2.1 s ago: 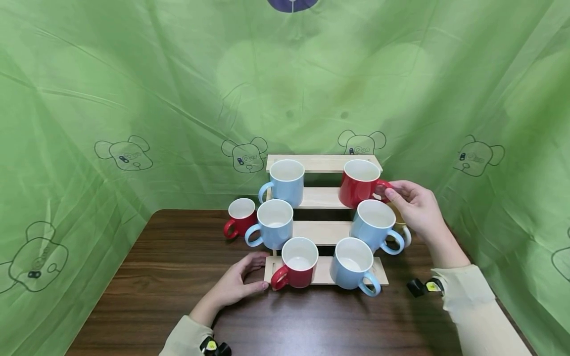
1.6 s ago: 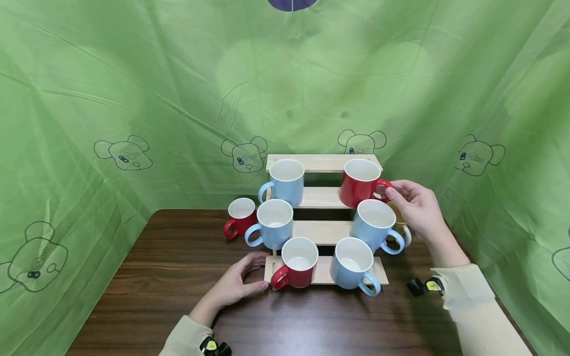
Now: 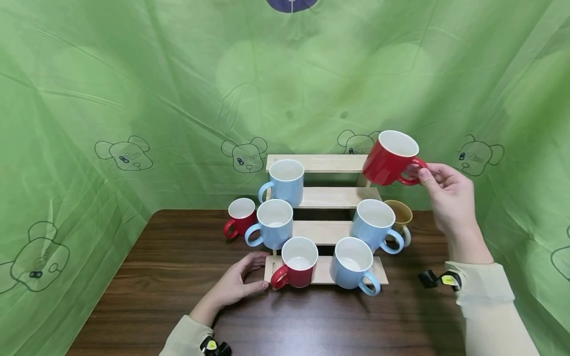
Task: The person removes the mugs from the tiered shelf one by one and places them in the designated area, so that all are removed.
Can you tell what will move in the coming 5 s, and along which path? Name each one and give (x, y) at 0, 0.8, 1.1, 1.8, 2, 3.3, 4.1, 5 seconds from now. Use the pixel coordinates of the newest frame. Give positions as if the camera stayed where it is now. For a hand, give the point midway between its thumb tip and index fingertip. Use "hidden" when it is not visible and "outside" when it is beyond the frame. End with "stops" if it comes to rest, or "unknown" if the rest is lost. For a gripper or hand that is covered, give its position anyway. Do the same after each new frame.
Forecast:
red mug: (391, 158) (422, 175) (434, 183) (443, 204) (443, 206) (431, 218) stops
right hand: (418, 168) (447, 188) (457, 200) (463, 220) (461, 222) (448, 232) (443, 234) (441, 236)

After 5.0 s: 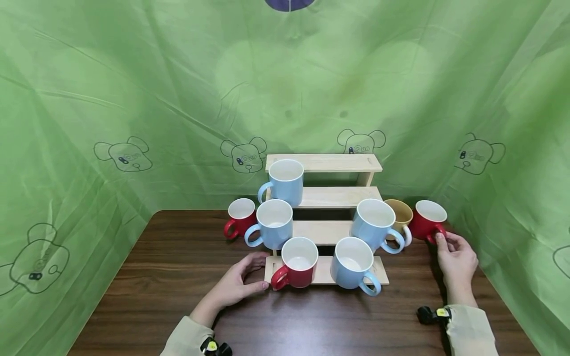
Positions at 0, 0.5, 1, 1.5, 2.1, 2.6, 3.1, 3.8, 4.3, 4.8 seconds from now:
right hand: (442, 236) (442, 236) (451, 229) (436, 229) (407, 249) (388, 261) (381, 270) stops

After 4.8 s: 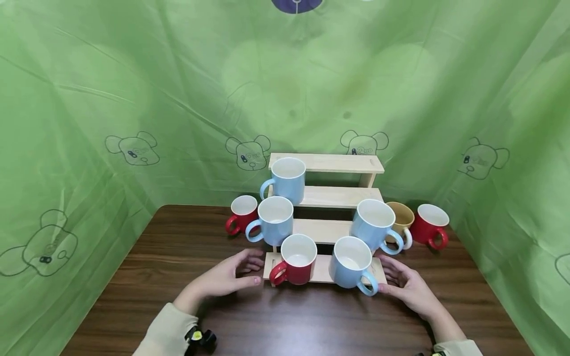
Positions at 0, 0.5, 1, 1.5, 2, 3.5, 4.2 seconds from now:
left hand: (259, 269) (239, 249) (239, 180) (261, 181) (267, 187) stops

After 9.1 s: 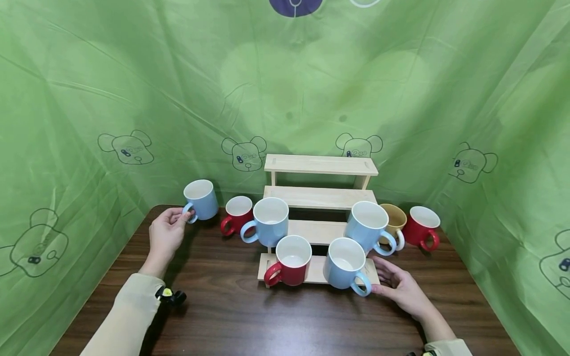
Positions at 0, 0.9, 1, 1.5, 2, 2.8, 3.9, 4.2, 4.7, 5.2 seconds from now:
light blue mug: (201, 200) (207, 209) stops
left hand: (184, 212) (191, 221) (191, 221) (190, 223) (191, 226) (191, 226) (184, 206) (192, 204) (207, 205) (216, 209)

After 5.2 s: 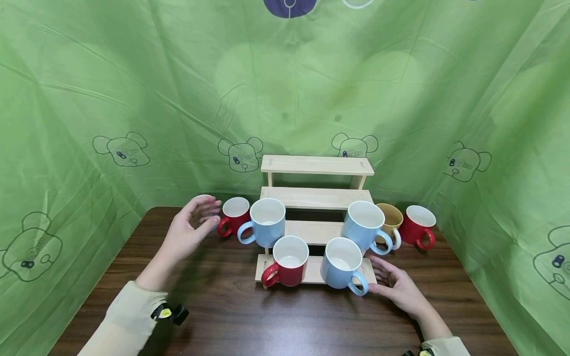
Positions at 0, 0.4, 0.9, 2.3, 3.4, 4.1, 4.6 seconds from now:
light blue mug: (268, 222) (268, 222) (268, 222) (267, 222) (260, 215) (249, 211) (237, 208)
left hand: (213, 210) (223, 217) (236, 224) (245, 234) (237, 227) (224, 223) (212, 222)

